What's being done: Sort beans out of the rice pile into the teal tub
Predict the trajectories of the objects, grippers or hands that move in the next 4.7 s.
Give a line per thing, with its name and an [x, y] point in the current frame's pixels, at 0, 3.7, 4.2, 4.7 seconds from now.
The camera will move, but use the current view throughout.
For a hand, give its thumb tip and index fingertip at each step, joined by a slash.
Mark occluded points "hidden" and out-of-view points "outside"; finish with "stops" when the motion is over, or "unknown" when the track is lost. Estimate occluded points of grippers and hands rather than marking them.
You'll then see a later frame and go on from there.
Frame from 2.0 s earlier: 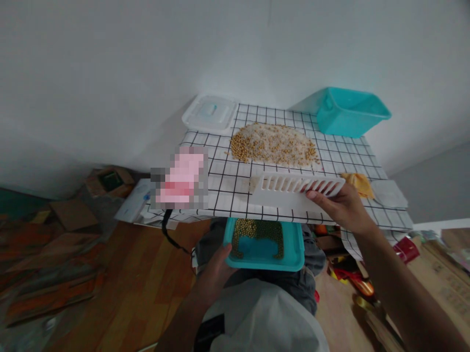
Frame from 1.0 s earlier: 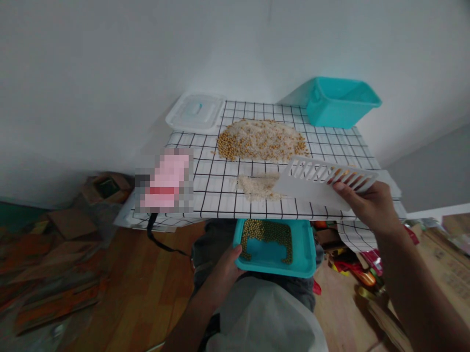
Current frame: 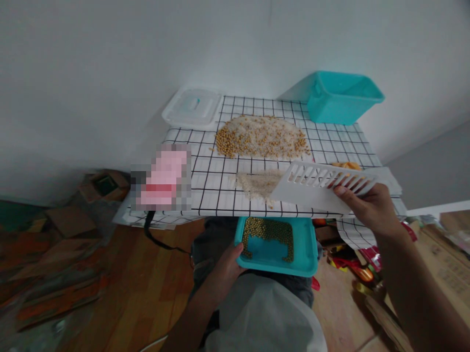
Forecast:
white slotted plastic scraper: [322, 188] [308, 195] [315, 195] [299, 203]
right hand: [335, 190]/[330, 185] [319, 197]/[315, 193] [325, 200]/[320, 197] [309, 210]/[303, 202]

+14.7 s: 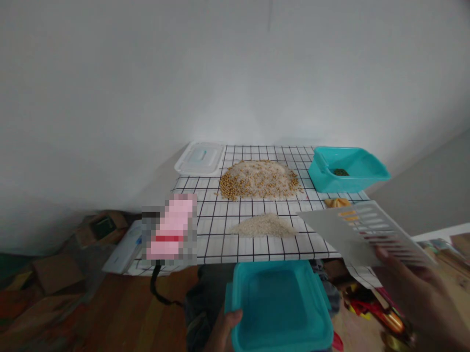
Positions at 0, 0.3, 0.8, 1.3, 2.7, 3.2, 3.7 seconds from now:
white slotted plastic scraper: [363, 233] [294, 203] [282, 203] [280, 214] [258, 250] [275, 221] [261, 241]
teal tub without beans: [279, 306] [276, 304] [278, 301] [277, 301] [272, 287] stops
small pile of white rice: [264, 226] [264, 226] [264, 226] [265, 226] hidden [260, 238] [255, 245]
left hand: [245, 304]/[254, 291] [237, 298]/[247, 281] [239, 294]/[243, 280] [241, 296]/[247, 280] [243, 276]/[247, 266] [242, 280]/[245, 273] [238, 286]/[239, 280]
right hand: [372, 248]/[365, 230] [304, 208]/[298, 201] [290, 207]/[282, 202] [289, 220]/[276, 211] [273, 276]/[262, 244] [287, 234]/[273, 218] [280, 251]/[263, 237]

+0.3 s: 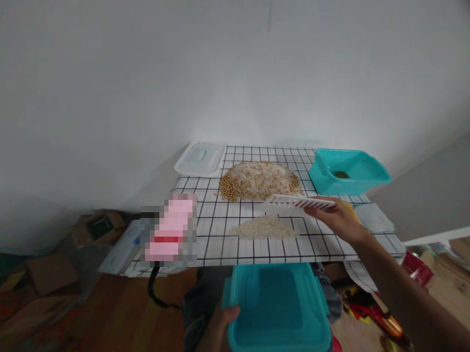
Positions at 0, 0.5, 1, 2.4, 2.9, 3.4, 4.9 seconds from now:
white slotted plastic scraper: [296, 205] [283, 205] [282, 217] [259, 253] [277, 224] [262, 244] [251, 247]
teal tub without beans: [277, 308] [279, 305] [278, 305] [272, 291] [273, 291] [270, 292] [263, 295]
small pile of white rice: [264, 229] [264, 229] [266, 228] hidden [262, 241] [256, 247] [248, 254]
left hand: [237, 302]/[247, 285] [239, 298]/[242, 283] [241, 300]/[247, 283] [243, 279]/[247, 269] [242, 283]/[245, 276] [238, 289]/[238, 283] [229, 291]/[229, 290]
right hand: [305, 210]/[300, 203] [292, 209]/[284, 204] [290, 222]/[278, 213] [274, 279]/[263, 247] [289, 236]/[274, 220] [282, 254]/[264, 240] [266, 259]/[251, 244]

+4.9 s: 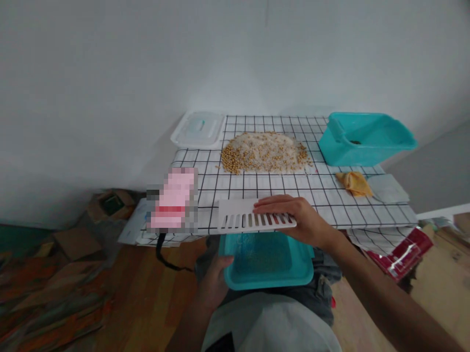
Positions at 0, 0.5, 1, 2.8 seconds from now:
white slotted plastic scraper: [255, 215] [253, 252] [273, 210] [285, 238]
small pile of white rice: [252, 221] [253, 221] [255, 222] [271, 264]
left hand: [234, 257]/[233, 256] [224, 247]/[234, 244] unknown
right hand: [270, 227]/[254, 213] [267, 272]/[256, 246] [288, 228]/[276, 208] [303, 254]/[287, 236]

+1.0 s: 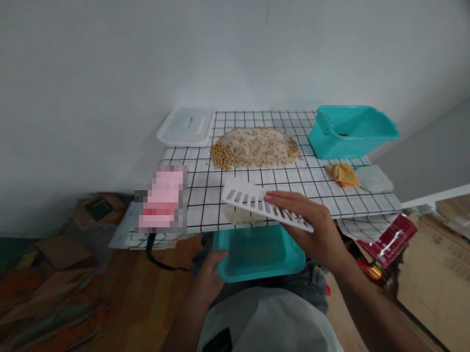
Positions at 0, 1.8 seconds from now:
white slotted plastic scraper: [263, 203] [276, 231]
small pile of white rice: [245, 216] [264, 257]
right hand: [278, 220]/[265, 201] [294, 245]/[277, 228]

